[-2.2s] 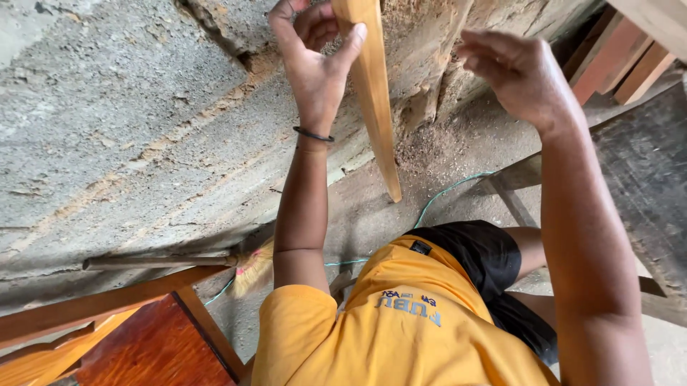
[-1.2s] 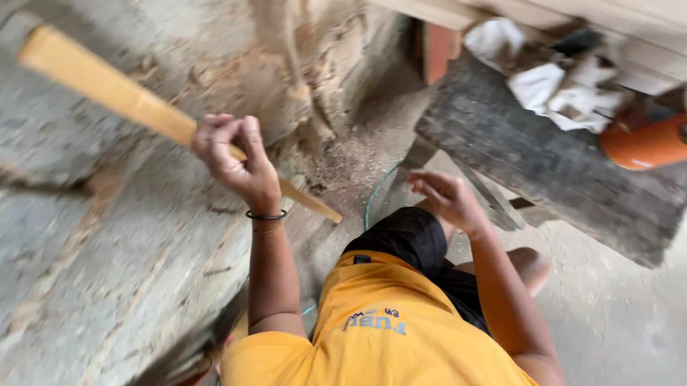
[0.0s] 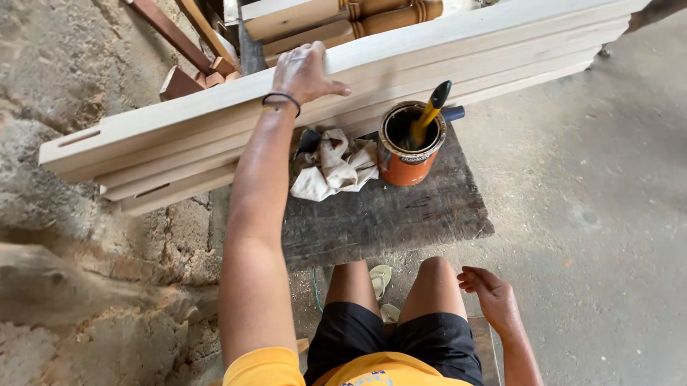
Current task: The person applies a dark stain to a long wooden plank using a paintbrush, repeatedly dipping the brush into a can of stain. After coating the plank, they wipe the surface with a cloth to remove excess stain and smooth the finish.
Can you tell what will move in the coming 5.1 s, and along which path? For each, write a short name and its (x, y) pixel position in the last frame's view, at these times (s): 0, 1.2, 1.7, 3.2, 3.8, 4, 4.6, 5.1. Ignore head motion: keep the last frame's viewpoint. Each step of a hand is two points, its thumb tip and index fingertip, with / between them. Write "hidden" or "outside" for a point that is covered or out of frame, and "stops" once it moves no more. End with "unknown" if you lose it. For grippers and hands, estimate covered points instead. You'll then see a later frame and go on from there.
pale slotted wooden plank: (343, 59) hidden (378, 258) (313, 249) (427, 220) (413, 229) (430, 218) (438, 215)
crumpled white cloth: (335, 166) (335, 166) (335, 166) (339, 155) (356, 215) (401, 215) (487, 197) (667, 171)
dark sponge with yellow edge: (308, 140) (308, 140) (308, 140) (294, 152) (298, 162) stops
right hand: (471, 275)/(462, 271) (517, 292)/(508, 284) (495, 306)/(488, 282) (356, 172)/(372, 146) (352, 242)/(362, 219) (420, 244)/(436, 223) (448, 228)/(471, 204) (659, 181)/(675, 182)

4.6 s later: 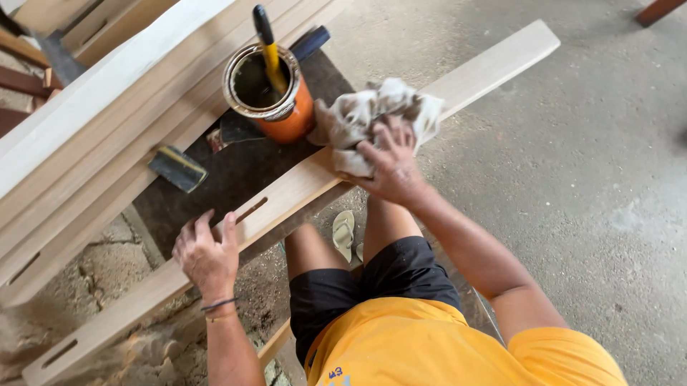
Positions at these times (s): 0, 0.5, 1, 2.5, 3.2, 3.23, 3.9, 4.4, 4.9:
pale slotted wooden plank: (311, 179) (320, 172) (273, 204) (227, 247) (262, 219) (265, 214) (286, 195) (304, 205) (324, 183)
crumpled white cloth: (378, 123) (535, 23) (390, 109) (74, 337) (329, 189) (341, 180) (421, 107) (376, 169) (564, 46)
left hand: (230, 216)/(211, 212) (230, 214)/(211, 213) (173, 239)/(157, 237) outside (250, 239)/(231, 206) (259, 235)/(238, 200) (276, 215)/(257, 186) (300, 218)/(274, 195) (310, 210)/(276, 197)
right hand: (349, 173)/(360, 139) (529, 37)/(543, 32) (370, 146)/(376, 123) (83, 384)/(73, 364) (326, 208)/(324, 188) (337, 199)/(337, 180) (440, 109)/(446, 101) (340, 178)/(340, 162) (548, 27)/(561, 27)

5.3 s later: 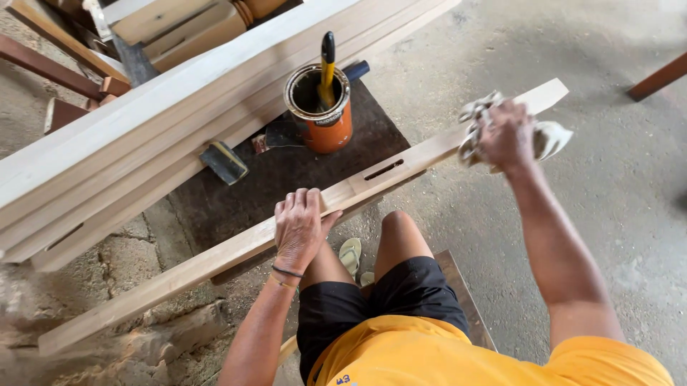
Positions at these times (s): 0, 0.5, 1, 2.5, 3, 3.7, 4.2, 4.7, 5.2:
pale slotted wooden plank: (349, 191) (333, 205) (338, 193) (359, 191) (364, 188) (335, 205) (371, 187) (377, 188) (367, 184)
crumpled white cloth: (507, 131) (330, 204) (306, 210) (61, 332) (94, 308) (264, 234) (358, 194) (564, 92) (594, 90)
left hand: (341, 216)/(317, 194) (380, 245)/(358, 189) (325, 226)/(313, 203) (33, 320)/(33, 322) (96, 290)/(69, 294) (301, 223)/(262, 205) (282, 230)/(246, 209) (272, 255)/(246, 212) (188, 268)/(175, 233)
right hand: (483, 123)/(492, 119) (340, 190)/(331, 180) (366, 171)/(373, 160) unknown

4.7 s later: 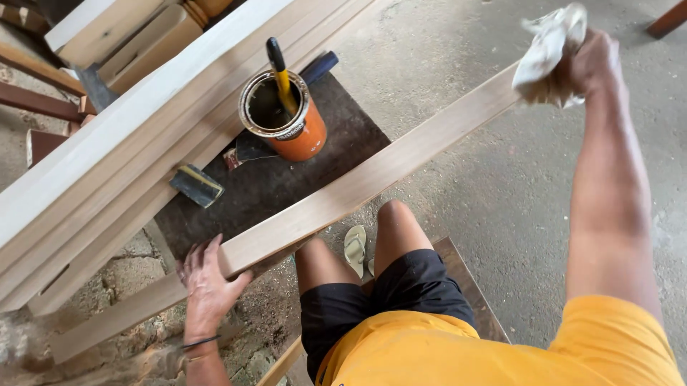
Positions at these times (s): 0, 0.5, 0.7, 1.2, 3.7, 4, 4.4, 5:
pale slotted wooden plank: (349, 193) (337, 191) (332, 191) (319, 208) (348, 193) (346, 197) (329, 204) (327, 200)
crumpled white cloth: (551, 56) (585, 50) (577, 58) (508, 78) (18, 112) (33, 125) (51, 141) (51, 141)
left hand: (248, 276)/(216, 235) (169, 296)/(150, 263) (145, 304)/(131, 272) (163, 308)/(137, 303) outside (97, 142)/(70, 129) (253, 260)/(236, 245) (257, 262)/(225, 261)
right hand: (556, 48)/(557, 53) (578, 53)/(573, 47) (586, 57)/(587, 46) (511, 81)/(515, 63) (408, 134)/(417, 140) (404, 139)/(416, 145) (402, 143)/(409, 148) (381, 181)/(385, 134)

